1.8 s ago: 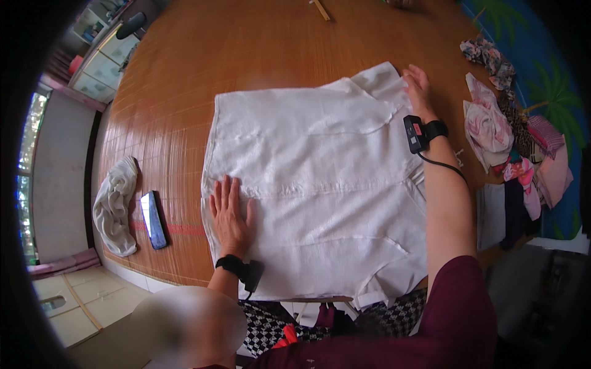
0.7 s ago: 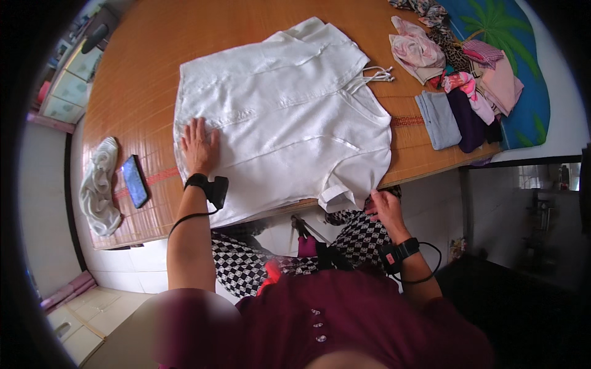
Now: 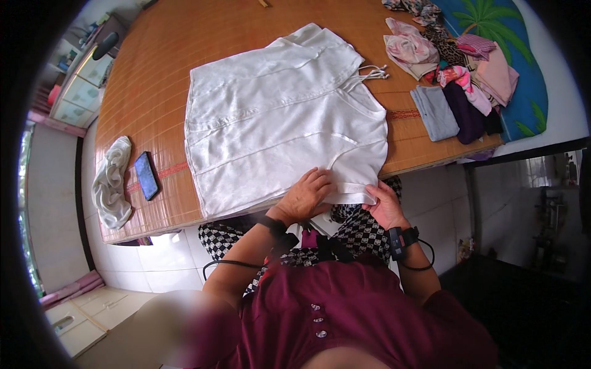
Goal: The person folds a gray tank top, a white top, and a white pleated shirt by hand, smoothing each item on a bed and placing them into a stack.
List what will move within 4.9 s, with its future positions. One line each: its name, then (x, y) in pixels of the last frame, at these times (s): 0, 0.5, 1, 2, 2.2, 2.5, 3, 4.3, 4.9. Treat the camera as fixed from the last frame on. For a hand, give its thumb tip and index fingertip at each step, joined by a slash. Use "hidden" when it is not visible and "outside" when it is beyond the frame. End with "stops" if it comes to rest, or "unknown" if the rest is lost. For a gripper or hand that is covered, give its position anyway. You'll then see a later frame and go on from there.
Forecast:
white short-sleeved top with drawstrings: (288, 120) (280, 123) (278, 117) (276, 120) (276, 120) (280, 131) (282, 117) (282, 118) (276, 116)
left hand: (328, 204)/(337, 184) (263, 202)/(259, 186) (240, 205)/(240, 192) (218, 202)/(223, 191) (218, 199)/(221, 192) (220, 218)/(224, 214) (196, 166)/(197, 160) (230, 170)/(224, 151) (233, 170)/(226, 149)
right hand: (369, 186)/(364, 181) (367, 186)/(363, 181) (374, 166)/(369, 160) (379, 170)/(373, 165) (380, 181)/(375, 177) (390, 203)/(385, 201) (376, 100)/(368, 98) (384, 135)/(385, 130) (352, 143)/(351, 122)

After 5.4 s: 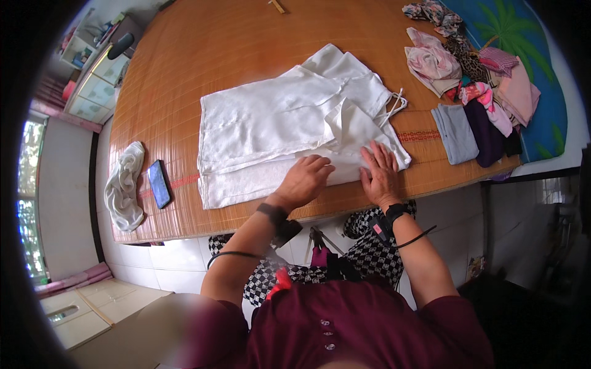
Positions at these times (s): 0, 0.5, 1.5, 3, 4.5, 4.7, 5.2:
white short-sleeved top with drawstrings: (297, 131) (298, 131) (291, 130) (307, 169) stops
left hand: (319, 176)/(327, 166) (340, 156)/(347, 136) (231, 194)/(235, 179) (218, 197)/(220, 194) (260, 202)/(245, 179) (258, 226)/(251, 198) (243, 221)/(249, 202)
right hand: (363, 169)/(364, 148) (364, 170)/(365, 150) (371, 174)/(367, 147) (401, 139)/(399, 134) (378, 192)/(382, 161) (390, 189)/(384, 162) (401, 173)/(386, 161)

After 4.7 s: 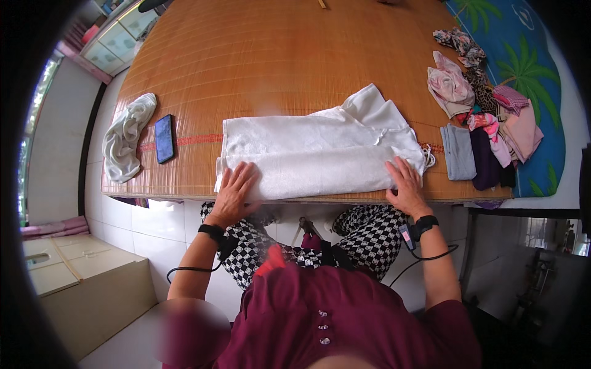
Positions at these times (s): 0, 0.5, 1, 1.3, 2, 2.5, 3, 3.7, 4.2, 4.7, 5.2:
white short-sleeved top with drawstrings: (321, 155) (319, 154) (321, 175) (319, 158) (315, 153) (316, 141) (303, 153) (303, 158) (295, 154) (302, 153) (291, 152)
left hand: (256, 200)/(257, 171) (241, 193)/(253, 174) (230, 172)/(235, 165) (238, 156)/(241, 141) (241, 149)/(239, 140) (232, 170)/(238, 157) (213, 171)/(220, 158) (312, 161)/(306, 136) (236, 163)/(219, 142) (296, 146)/(290, 129) (242, 154)/(234, 137)
right hand: (389, 190)/(389, 163) (402, 177)/(391, 163) (416, 156)/(406, 152) (399, 139)/(385, 118) (394, 134)/(395, 125) (395, 162)/(393, 155) (391, 172)/(388, 169) (341, 159)/(344, 136) (342, 157)/(345, 135) (344, 156)/(346, 135) (318, 149)/(324, 130)

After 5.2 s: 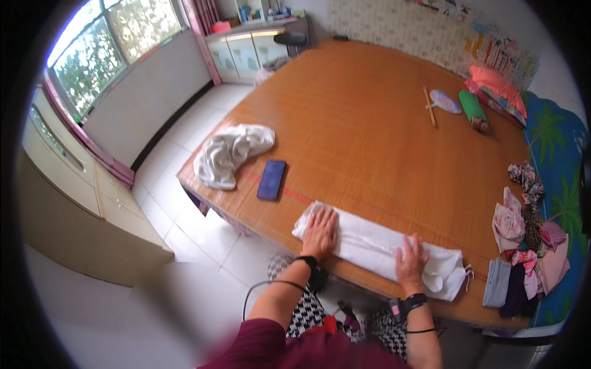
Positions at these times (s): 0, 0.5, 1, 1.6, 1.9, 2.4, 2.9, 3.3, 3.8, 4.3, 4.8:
white short-sleeved top with drawstrings: (374, 246) (379, 247) (380, 245) (382, 247) (382, 247) (381, 248) (376, 248) (382, 251) (383, 250) (382, 251) (412, 263)
left hand: (333, 229)/(333, 213) (335, 230)/(334, 212) (395, 259)/(400, 242) (376, 248)/(372, 224) (377, 252)/(375, 228) (380, 249)/(379, 230) (325, 228)/(320, 212) (315, 221)/(304, 211) (314, 220)/(306, 219) (316, 216)/(315, 210) (385, 233)/(383, 219)
right hand: (395, 252)/(405, 238) (410, 269)/(424, 253) (411, 267)/(424, 252) (411, 267)/(424, 252) (411, 268)/(424, 253) (397, 257)/(407, 240) (405, 266)/(412, 248) (351, 253)/(357, 233) unknown

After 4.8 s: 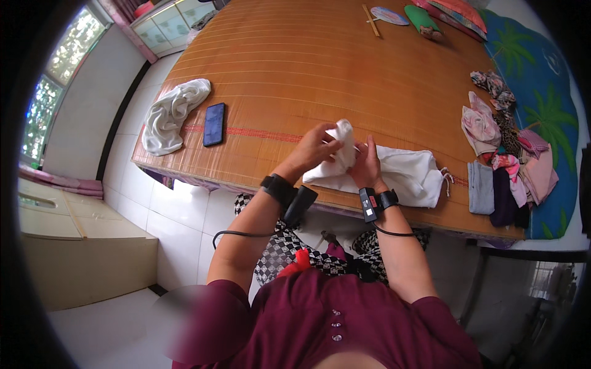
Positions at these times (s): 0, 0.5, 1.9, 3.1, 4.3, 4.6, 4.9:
left hand: (337, 143)/(333, 130) (321, 161)/(320, 147) (338, 178)/(335, 157) (332, 172)/(330, 151) (320, 171)/(323, 169) (339, 158)/(343, 157) (367, 166)/(364, 156)
right hand: (368, 135)/(341, 139) (359, 153)/(362, 148) (370, 164)/(372, 159) (365, 166)/(369, 169) (336, 212)/(349, 182) (340, 203)/(342, 184) (373, 187)/(364, 179)

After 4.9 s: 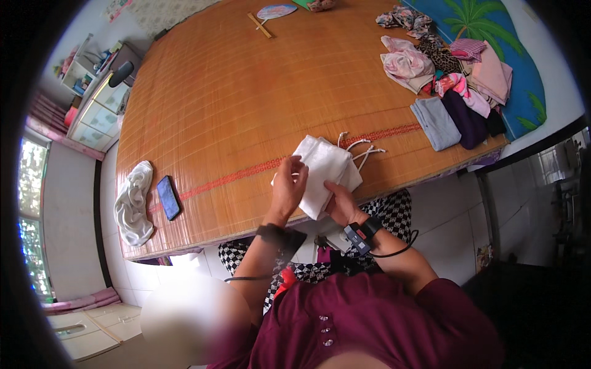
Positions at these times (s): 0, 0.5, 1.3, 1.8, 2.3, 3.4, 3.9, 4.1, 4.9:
white short-sleeved top with drawstrings: (321, 173) (321, 175) (320, 176) (314, 164) (295, 172) (299, 177) (299, 185) (297, 193) (341, 166)
left hand: (304, 168)/(299, 160) (329, 188)/(328, 166) (332, 191)/(325, 170) (285, 178)/(280, 169) (270, 174)/(275, 167) (277, 195)/(268, 185) (280, 189)/(281, 194) (270, 187)/(276, 202) (266, 197)/(266, 206)
right hand: (324, 182)/(314, 179) (332, 191)/(322, 185) (339, 162)/(340, 161) (332, 148)/(326, 142) (331, 159)/(326, 163) (319, 178)/(317, 176) (310, 182)/(308, 182) (308, 188)/(306, 188) (355, 171)/(348, 164)

